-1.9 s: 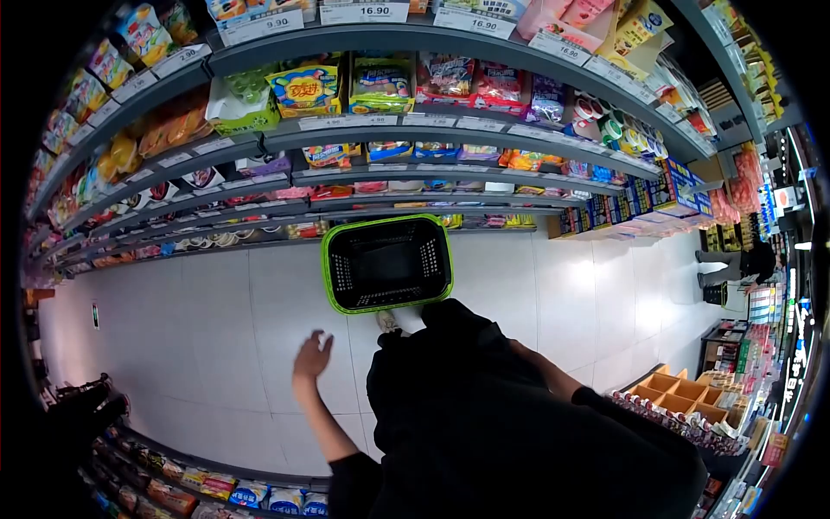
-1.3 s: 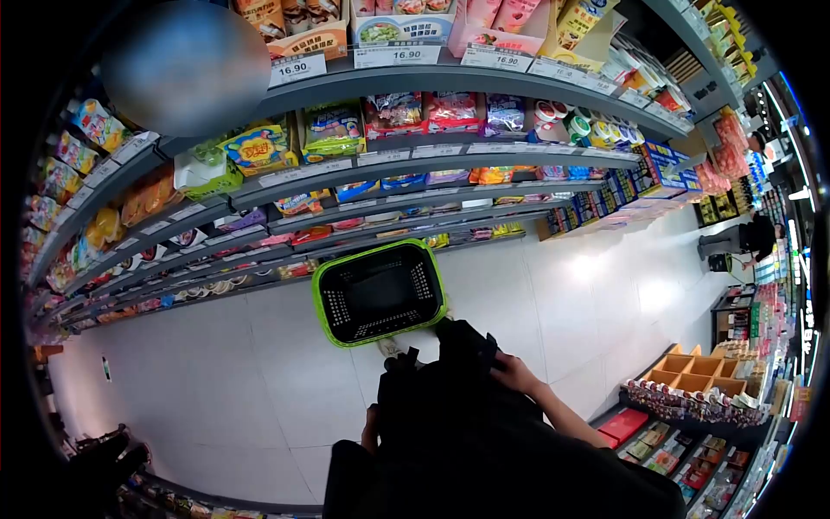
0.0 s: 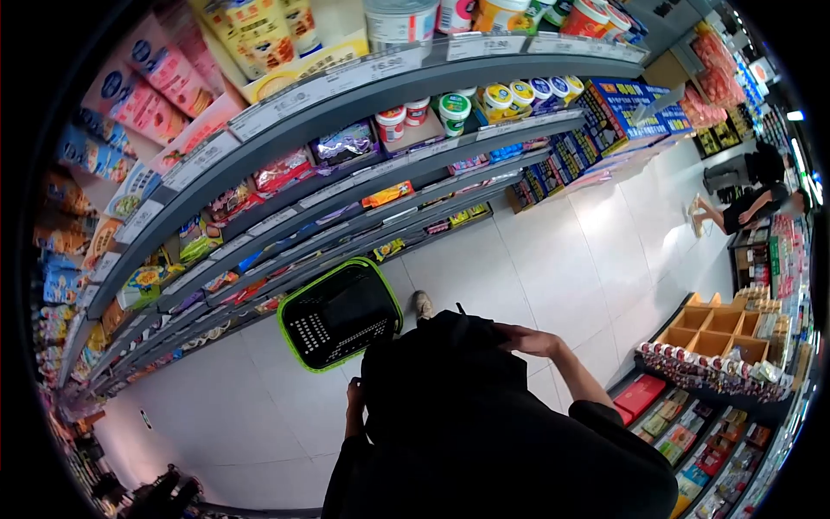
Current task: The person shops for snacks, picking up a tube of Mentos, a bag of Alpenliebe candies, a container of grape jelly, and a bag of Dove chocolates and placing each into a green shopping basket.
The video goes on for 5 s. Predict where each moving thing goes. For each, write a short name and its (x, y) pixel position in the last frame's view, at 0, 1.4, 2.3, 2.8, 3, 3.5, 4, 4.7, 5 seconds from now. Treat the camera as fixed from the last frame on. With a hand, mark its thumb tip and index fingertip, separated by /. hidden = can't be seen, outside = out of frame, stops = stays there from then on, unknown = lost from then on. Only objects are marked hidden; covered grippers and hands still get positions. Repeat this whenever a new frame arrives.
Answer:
left hand: (362, 381)/(363, 380) (348, 368)/(349, 368) (363, 354)/(362, 355) (388, 371)/(384, 377) (389, 370)/(390, 357) (389, 352)/(369, 336) (419, 331)/(414, 331) (382, 419)/(382, 421) (380, 421)/(380, 422)
right hand: (500, 348)/(488, 328) (469, 326)/(466, 327) (489, 319)/(492, 317) (482, 312)/(487, 310) (481, 308)/(487, 307) (487, 263)/(488, 265) (447, 124)/(468, 97) (447, 125)/(462, 118) (445, 125)/(462, 117)

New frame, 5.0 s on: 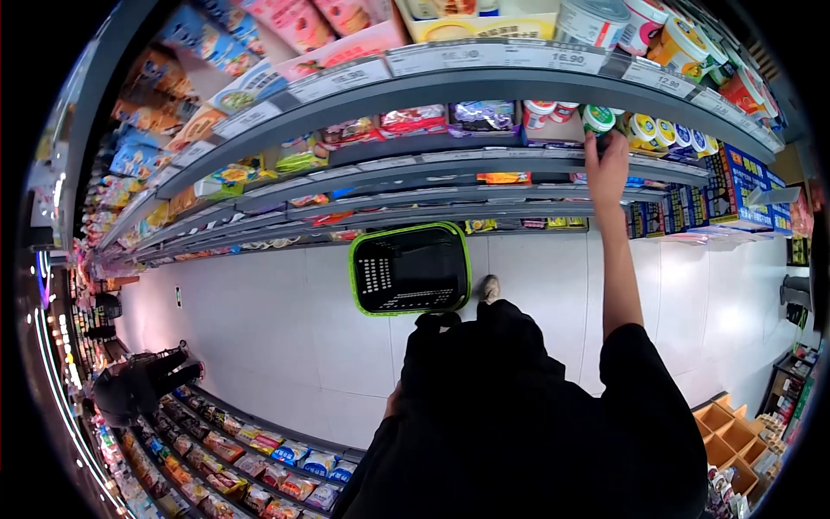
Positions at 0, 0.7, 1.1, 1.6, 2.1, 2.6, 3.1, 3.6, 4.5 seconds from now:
rainbow Mentos tube: hidden hidden hidden hidden hidden hidden (564, 260) (405, 341) (427, 339)
left hand: (409, 385)/(408, 385) (399, 355)/(399, 354) (410, 361)/(413, 361) (434, 336)/(434, 340) (466, 347)/(461, 355) (463, 353)/(458, 361) (454, 332)/(457, 338) (397, 341)/(407, 329) (416, 339)/(421, 331)
right hand: (590, 135)/(608, 134) (538, 350)/(541, 346) (558, 328)/(557, 327) (615, 267)/(611, 267) (654, 176)/(659, 173) (657, 178)/(659, 181) (575, 271)/(575, 283) (420, 375)/(427, 369) (441, 361)/(447, 363)

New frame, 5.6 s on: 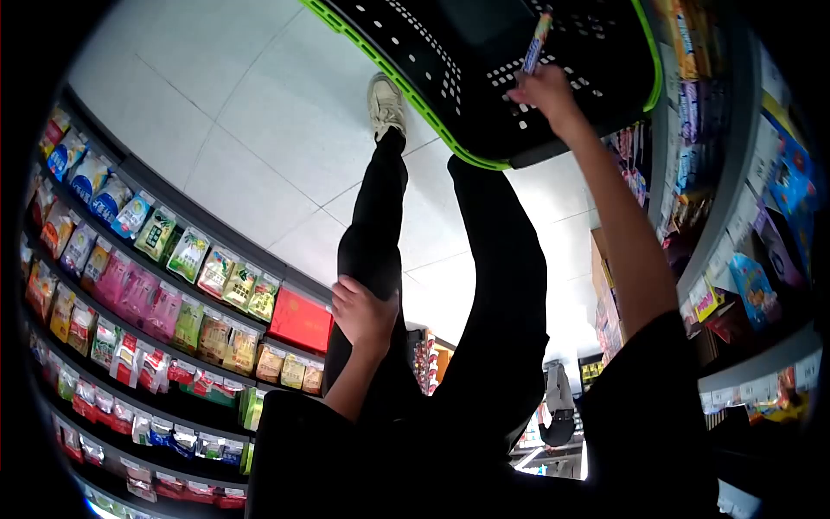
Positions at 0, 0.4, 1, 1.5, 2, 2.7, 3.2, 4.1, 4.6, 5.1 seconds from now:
rainbow Mentos tube: (534, 47) (525, 51) (516, 56) stops
blue Mentos tube: hidden hidden hidden hidden hidden hidden hidden (684, 447) outside hidden
left hand: (387, 296)/(351, 284) (387, 266)/(344, 251) (387, 256)/(345, 243) (409, 265)/(364, 251) (326, 315)/(324, 313) (435, 358)/(398, 345) (413, 358)/(388, 353) (403, 364)/(391, 360) outside unknown
right hand: (518, 76)/(518, 81) (505, 56)/(510, 52) (483, 88)/(486, 89) (574, 260)/(569, 263) (594, 405)/(589, 402) (666, 414)/(664, 411) (708, 408)/(707, 404) (678, 451)/(679, 443) outside outside

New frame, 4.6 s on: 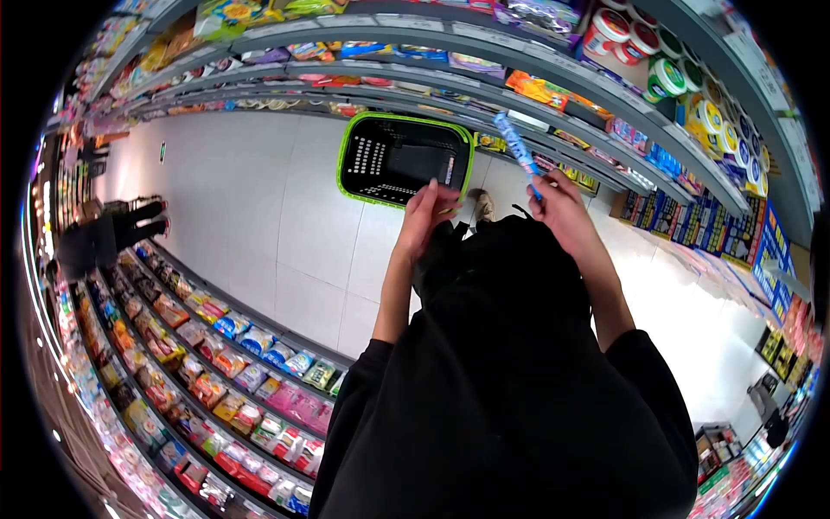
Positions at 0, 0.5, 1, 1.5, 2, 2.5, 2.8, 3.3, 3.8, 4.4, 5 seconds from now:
blue Mentos tube: (519, 153) (395, 197) (385, 189) (413, 194) (423, 216) (423, 231) (424, 236) (421, 221) (439, 157) (450, 171) (447, 174)
left hand: (432, 184)/(449, 194) (370, 185)/(392, 173) (363, 177)/(383, 166) (391, 177)/(406, 172) (390, 196)/(400, 196) (382, 194)/(390, 215) (400, 198)/(397, 224) (419, 233)/(423, 242) (421, 269)/(398, 269) (414, 264)/(393, 264) (417, 257)/(394, 258)
right hand: (537, 180)/(538, 183) (429, 234)/(433, 230) (424, 217)/(422, 230) (444, 220)/(447, 225) (451, 240)/(465, 229) (445, 249)/(454, 249) (442, 255)/(454, 249) (436, 231)/(444, 229) (435, 168)/(441, 170) (444, 189)/(447, 188) (427, 195)/(428, 196)

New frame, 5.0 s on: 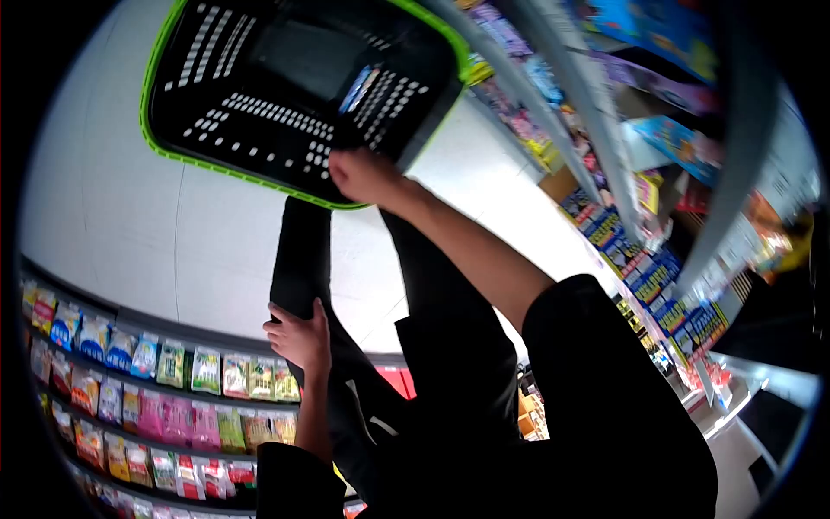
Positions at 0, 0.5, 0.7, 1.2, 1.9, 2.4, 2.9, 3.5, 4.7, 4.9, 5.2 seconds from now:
pink Mentos tube: hidden hidden hidden hidden hidden hidden hidden hidden hidden (726, 332) (716, 393)
left hand: (314, 304)/(269, 308) (313, 342)/(271, 333) (313, 366)/(278, 350) (388, 407)/(388, 391) (317, 372)/(305, 362) (343, 379)/(328, 374) (348, 374)/(335, 366) (359, 373)/(353, 370) (331, 389)/(325, 386) (322, 383)/(315, 376) (655, 453)/(647, 436)
right hand: (340, 171)/(341, 170) (535, 337)/(530, 338) (516, 366)/(509, 362) unknown

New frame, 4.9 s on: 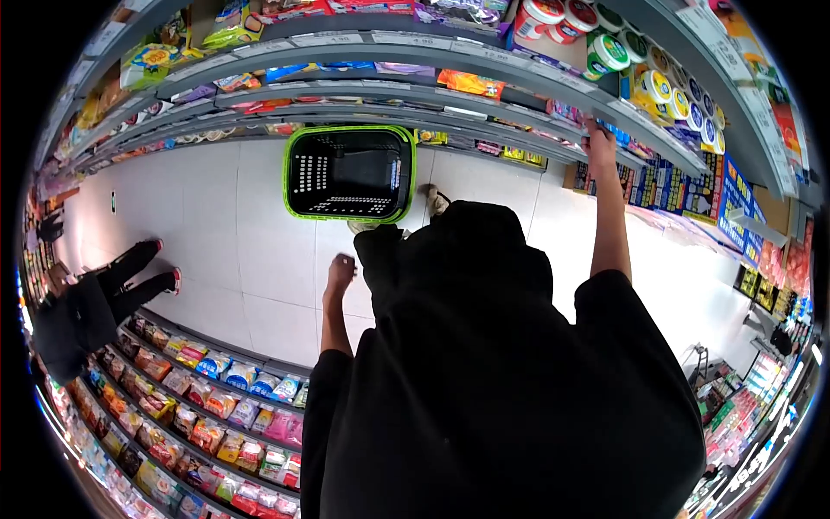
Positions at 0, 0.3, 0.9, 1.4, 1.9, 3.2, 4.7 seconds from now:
pink Mentos tube: (590, 125) (548, 149) (444, 174) (435, 186) (385, 211) (395, 177) (329, 194)
left hand: (354, 259)/(354, 261) (419, 184)/(422, 185) (419, 168)/(422, 171) (422, 223)/(416, 228) (381, 245)/(377, 251) (350, 266)/(327, 267) (306, 317)/(307, 317)
right hand: (588, 118)/(583, 119) (557, 166)/(541, 166) (490, 173)/(485, 184) (430, 196)/(430, 199) (391, 214)/(397, 219) (388, 176)/(397, 175) (434, 272)/(438, 278)

